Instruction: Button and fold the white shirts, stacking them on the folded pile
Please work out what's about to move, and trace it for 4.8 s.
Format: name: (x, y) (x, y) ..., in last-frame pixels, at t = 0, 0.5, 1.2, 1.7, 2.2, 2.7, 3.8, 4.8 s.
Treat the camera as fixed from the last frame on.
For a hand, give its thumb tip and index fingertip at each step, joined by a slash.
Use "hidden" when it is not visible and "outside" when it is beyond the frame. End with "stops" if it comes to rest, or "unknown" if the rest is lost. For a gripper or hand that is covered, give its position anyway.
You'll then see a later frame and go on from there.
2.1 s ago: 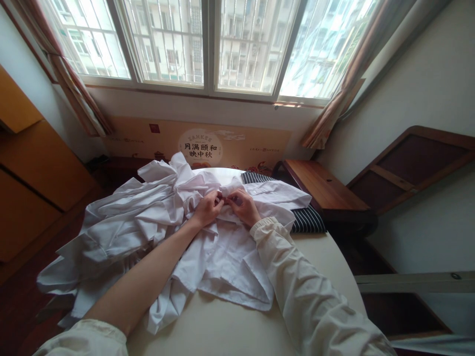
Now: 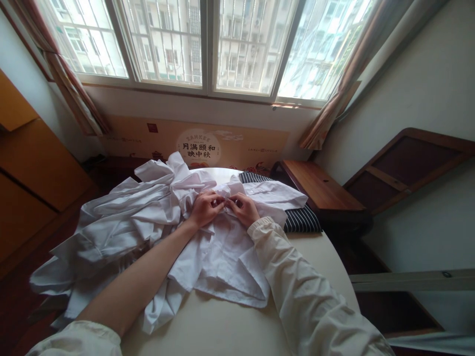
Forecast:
left hand: (225, 203)/(226, 202) (224, 204)/(223, 205) (231, 210)/(229, 207) (223, 202)/(222, 202) (218, 200)/(219, 198) (227, 204)/(227, 204) stops
right hand: (226, 201)/(227, 203) (224, 204)/(226, 206) (239, 193)/(239, 195) (242, 185)/(244, 187) (227, 204)/(229, 205) (229, 202)/(231, 203) (225, 203)/(228, 204) (225, 203)/(227, 204)

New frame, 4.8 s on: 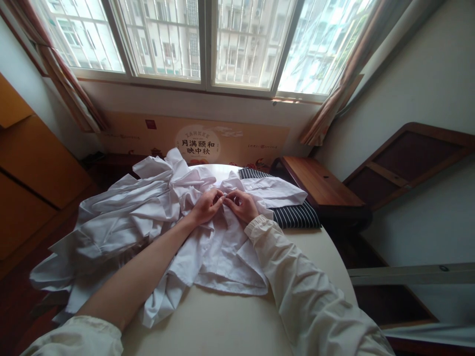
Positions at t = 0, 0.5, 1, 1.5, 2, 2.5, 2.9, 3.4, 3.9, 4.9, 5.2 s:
left hand: (224, 198)/(224, 199) (224, 199)/(224, 199) (225, 201)/(228, 201) (234, 208)/(231, 208) (227, 197)/(225, 199) (225, 198)/(222, 201) (223, 198)/(218, 200) (225, 199)/(223, 202) (230, 212)/(232, 205) (217, 200)/(216, 191) (218, 195)/(216, 196)
right hand: (224, 199)/(226, 200) (225, 197)/(225, 200) (229, 193)/(229, 200) (242, 182)/(242, 189) (231, 185)/(236, 193) (221, 198)/(224, 203) (221, 198)/(224, 202) (223, 198)/(227, 203) (238, 201)/(242, 205) (249, 193)/(250, 185) (251, 185)/(251, 185)

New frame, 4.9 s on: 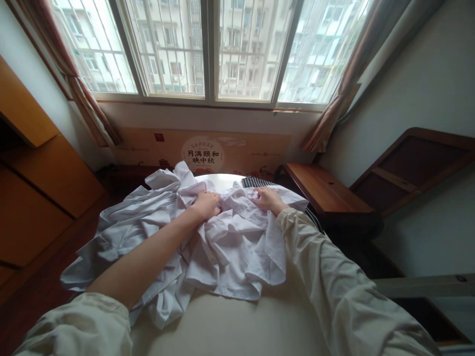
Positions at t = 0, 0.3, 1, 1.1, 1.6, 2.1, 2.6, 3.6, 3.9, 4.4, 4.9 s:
white shirt: (234, 234) (236, 234) (231, 228) (230, 229) (208, 214) (141, 199) (140, 207) (139, 220) stops
black shirt with white stripes: (309, 213) (309, 213) (309, 213) (309, 213) (309, 213) (309, 213) (309, 213) (263, 211) (244, 209) (242, 213) (243, 216)
left hand: (221, 208)/(220, 200) (222, 203)/(221, 205) (232, 161)/(235, 170) (236, 168)/(236, 171) (210, 154)/(206, 151) (169, 119)/(159, 110) unknown
right hand: (252, 201)/(252, 193) (254, 194)/(253, 194) (241, 170)/(237, 166) (237, 176)/(233, 168) (207, 208)/(207, 199) (150, 183)/(154, 175) (166, 227)/(176, 204) (253, 216)/(250, 219) (244, 216)/(242, 222) (258, 206)/(256, 204) (259, 205)/(260, 209)

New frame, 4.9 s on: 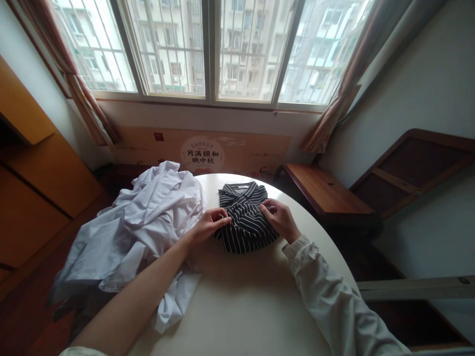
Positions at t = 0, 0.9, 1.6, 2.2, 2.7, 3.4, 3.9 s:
black shirt with white stripes: (246, 217) (228, 222) (240, 224) (243, 234) (243, 233) (236, 228) (239, 228)
left hand: (232, 219)/(228, 223) (231, 224)/(234, 222) (234, 232)/(231, 211) (222, 234)/(210, 231) (230, 233)/(228, 216) (207, 208)/(204, 211) (236, 215)/(233, 214)
right hand: (261, 206)/(262, 210) (247, 197)/(246, 196) (261, 208)/(259, 198) unknown

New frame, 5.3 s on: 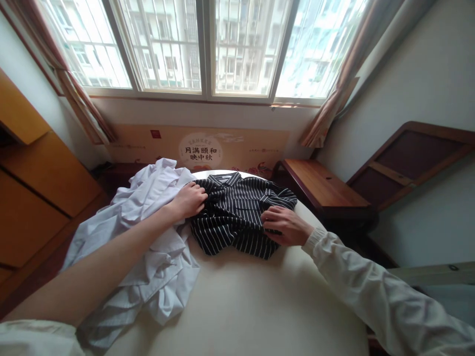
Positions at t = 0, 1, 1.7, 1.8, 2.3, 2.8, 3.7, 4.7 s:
black shirt with white stripes: (237, 213) (233, 225) (233, 230) stops
left hand: (206, 205)/(206, 205) (224, 214)/(225, 210) (228, 200)/(219, 203) (226, 194)/(219, 202) (226, 195)/(224, 200) (224, 196)/(224, 198) (227, 197)/(228, 196) (227, 195)/(227, 196)
right hand: (264, 234)/(264, 236) (236, 209)/(236, 210) (227, 187)/(228, 188) (229, 187)/(230, 188) (230, 196)/(231, 199) stops

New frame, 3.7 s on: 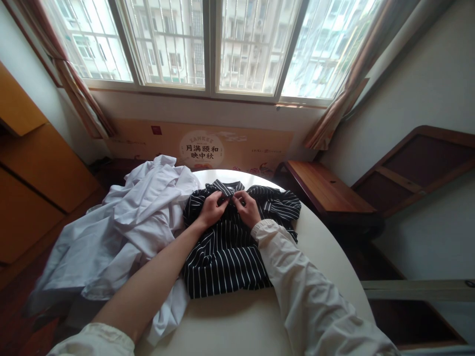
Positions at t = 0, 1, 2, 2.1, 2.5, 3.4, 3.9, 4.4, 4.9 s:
right hand: (233, 197)/(233, 199) (233, 196)/(234, 199) (231, 198)/(233, 201) (232, 198)/(233, 201) (233, 198)/(234, 201) (236, 193)/(239, 198) (250, 188)/(248, 189) (229, 200)/(232, 201) (230, 199)/(232, 197)

